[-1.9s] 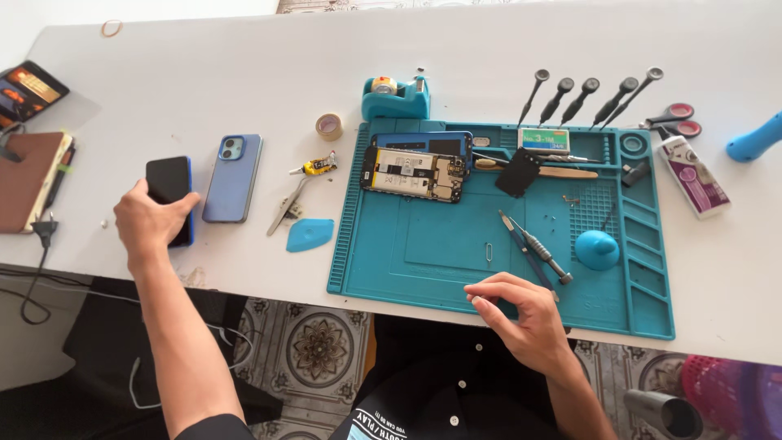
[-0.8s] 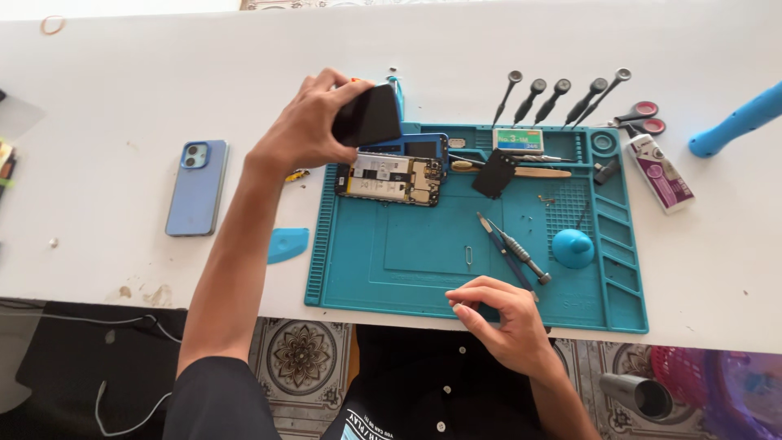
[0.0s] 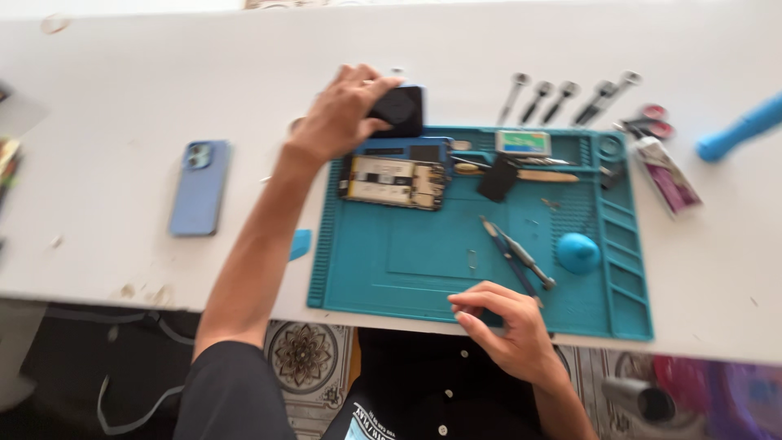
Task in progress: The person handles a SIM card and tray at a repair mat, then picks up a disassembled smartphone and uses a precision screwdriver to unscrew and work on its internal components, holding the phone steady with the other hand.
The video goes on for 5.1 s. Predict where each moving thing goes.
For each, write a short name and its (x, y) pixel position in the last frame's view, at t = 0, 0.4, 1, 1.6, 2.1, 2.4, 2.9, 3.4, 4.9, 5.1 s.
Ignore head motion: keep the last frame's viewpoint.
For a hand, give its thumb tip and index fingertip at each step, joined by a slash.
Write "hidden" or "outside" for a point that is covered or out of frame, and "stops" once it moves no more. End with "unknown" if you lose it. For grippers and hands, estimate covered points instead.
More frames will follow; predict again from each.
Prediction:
black-screen smartphone with dark blue frame: (381, 112) (359, 112) stops
smartphone with lavender back: (199, 187) (199, 187) (177, 173) (458, 207) (435, 223) (419, 230) (514, 226) (505, 234) (642, 255) (640, 255)
disassembled smartphone with exposed battery: (392, 182) (392, 182) (392, 182) (392, 182) (392, 182) (392, 182) (392, 183) (391, 187) (391, 239) (391, 239)
blue phone back cover: (402, 149) (402, 149) (402, 149) (402, 149) (402, 149) (402, 149) (402, 149) (402, 149) (397, 178) (396, 183)
left hand: (383, 127)/(399, 78) (238, 170)/(169, 144) (236, 186)/(180, 161) (443, 172)/(459, 186) (434, 194)/(443, 182) (434, 203)/(436, 201) (403, 215)/(400, 150) (400, 212)/(387, 164) (407, 193)/(386, 162) (396, 195)/(380, 163)
right hand: (460, 315)/(453, 299) (413, 334)/(404, 288) (315, 327)/(302, 247) (450, 229)/(487, 191) (455, 254)/(430, 249) (447, 246)/(450, 270) (547, 260)/(518, 245) (541, 262)/(509, 252) (689, 248)/(686, 259) (678, 251)/(685, 256)

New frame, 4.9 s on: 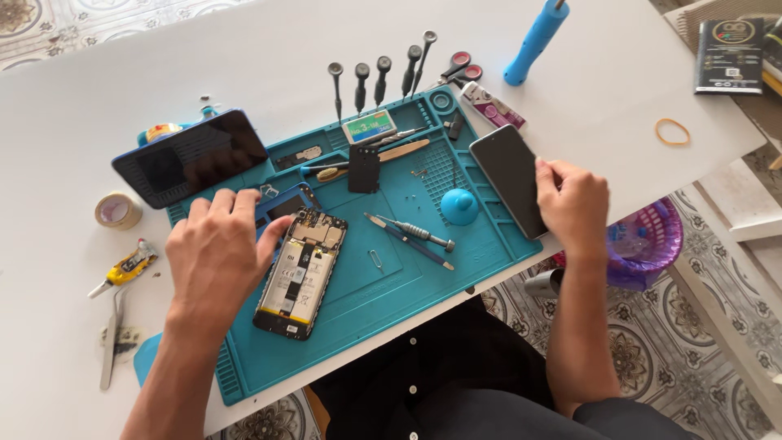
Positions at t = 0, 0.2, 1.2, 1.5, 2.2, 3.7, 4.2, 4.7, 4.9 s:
disassembled smartphone with exposed battery: (301, 274) (301, 274) (301, 274) (301, 274) (315, 270) (355, 281) (359, 288) (365, 287) (369, 284)
blue phone back cover: (274, 211) (274, 216) (250, 241) stops
slim blue-handled craft knife: (411, 242) (411, 242) (465, 190) (479, 177) hidden (476, 199) stops
left hand: (292, 222)/(252, 200) (281, 229)/(246, 204) (242, 213)/(225, 227) (280, 211)/(237, 207) (339, 277)/(284, 245) (323, 271)/(328, 242) (334, 269)/(330, 255) (330, 279)/(327, 264) (327, 277)/(328, 264)
right hand: (543, 160)/(544, 170) (537, 167)/(543, 168) (446, 210)/(448, 209) (489, 189)/(492, 182) (384, 210)/(392, 172) (400, 320)/(358, 257) (406, 322)/(358, 260) (412, 322)/(362, 263) (412, 318)/(365, 261)

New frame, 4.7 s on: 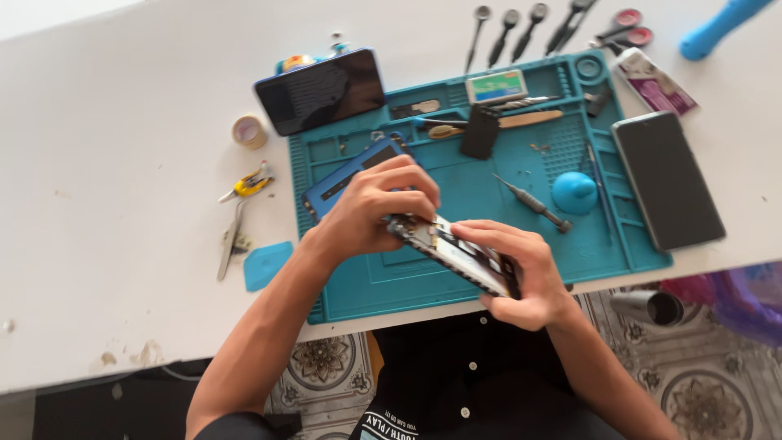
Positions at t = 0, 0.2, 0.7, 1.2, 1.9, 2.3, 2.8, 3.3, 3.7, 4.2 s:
left hand: (423, 237)/(425, 222) (421, 234)/(426, 222) (427, 225)/(423, 212) (424, 221)/(426, 200) (429, 222)/(423, 205) (429, 222)/(423, 204) (428, 223)/(422, 205) (421, 219)/(419, 204) (431, 227)/(425, 211) (429, 229)/(440, 216)
right hand: (498, 302)/(459, 229) (498, 298)/(462, 228) (498, 284)/(464, 217) (480, 300)/(439, 211) (478, 305)/(441, 206) (479, 304)/(438, 207) (475, 302)/(435, 208) (467, 296)/(431, 206) (484, 295)/(438, 212) (488, 293)/(460, 203)

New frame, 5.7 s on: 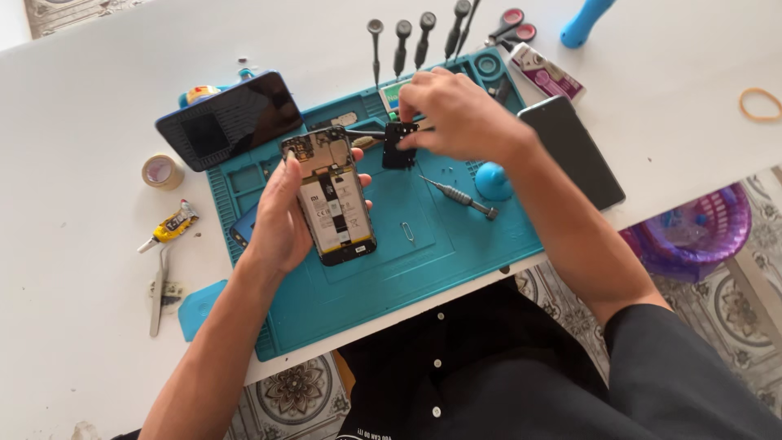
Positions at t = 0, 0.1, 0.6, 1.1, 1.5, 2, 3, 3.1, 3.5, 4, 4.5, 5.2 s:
disassembled smartphone with exposed battery: (330, 196) (331, 195) (347, 195) (344, 200) stops
black plastic motherboard cover: (400, 144) (404, 121) (368, 134) (337, 152) stops
silver precision screwdriver: (459, 197) (459, 197) (459, 197) (459, 197) (459, 197) (457, 199) (443, 238) (441, 230) (537, 207) (575, 214) (579, 218) (509, 218)
left hand: (290, 158)/(336, 143) (285, 155)/(340, 142) (302, 169)/(354, 146) (320, 167)/(345, 159) stops
right hand: (403, 148)/(409, 117) (407, 130)/(409, 108) (380, 142)/(355, 94) (342, 170)/(328, 142) (506, 167)/(495, 142) (471, 222)/(480, 208) (449, 213)/(488, 223) (427, 255)/(463, 251) (543, 222)/(549, 220) (570, 217)/(567, 208) (572, 218)/(574, 211) (507, 223)/(506, 213)

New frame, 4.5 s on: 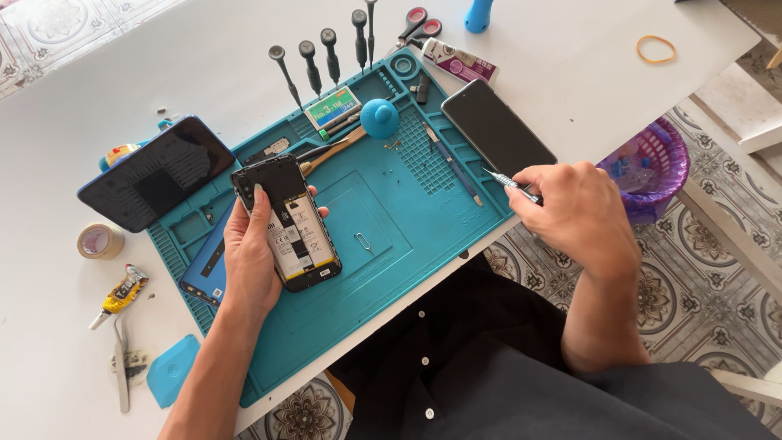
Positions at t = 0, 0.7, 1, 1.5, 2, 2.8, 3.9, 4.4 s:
silver precision screwdriver: (516, 187) (451, 202) (426, 220) (421, 218) (436, 212) (504, 184) (528, 175) (528, 179)
right hand: (509, 188)/(511, 181) (450, 208)/(449, 198) (430, 232)/(413, 194) (421, 227)/(394, 187) (435, 224)/(423, 175) (495, 185)/(511, 182) (513, 168)/(537, 174) (512, 171)/(532, 175)

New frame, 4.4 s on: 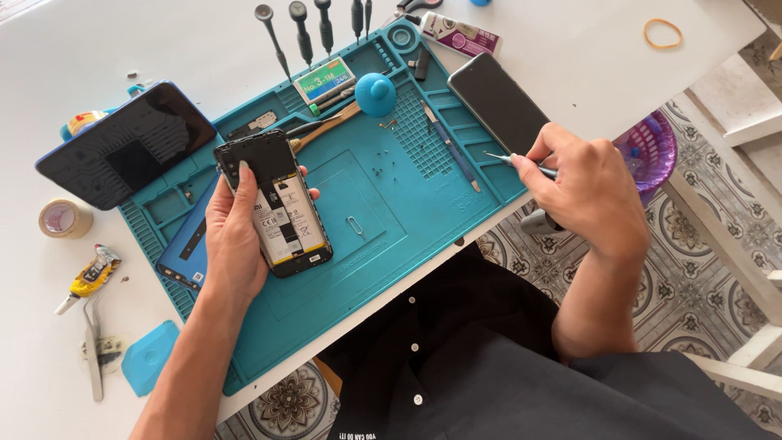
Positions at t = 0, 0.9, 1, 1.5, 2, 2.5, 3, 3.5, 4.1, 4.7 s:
disassembled smartphone with exposed battery: (276, 203) (275, 204) (274, 202) (276, 202) (276, 202) (274, 202) (277, 203) (275, 203) (271, 205) (334, 227)
black plastic motherboard cover: (257, 160) (257, 159) (257, 158) (258, 158) (259, 157) (257, 157) (260, 158) (258, 158) (251, 164) (323, 184)
silver precision screwdriver: (530, 165) (429, 207) (426, 207) (430, 187) (432, 200) (434, 202) (434, 205) (430, 206) (404, 176) (369, 171)
left hand: (245, 169)/(271, 162) (244, 167)/(274, 157) (243, 166)/(273, 156) (240, 167)/(273, 157) (241, 166)/(273, 157) (242, 167)/(272, 158) (242, 167)/(273, 159) (237, 165)/(274, 157) (228, 167)/(264, 164) (308, 189)/(329, 183)
right hand: (514, 155)/(534, 161) (425, 216)/(398, 181) (424, 216)/(391, 174) (438, 205)/(412, 153) (437, 218)/(398, 168) (441, 217)/(410, 171) (437, 220)/(409, 179) (436, 220)/(393, 162) (387, 186)/(389, 177) (345, 179)/(348, 188)

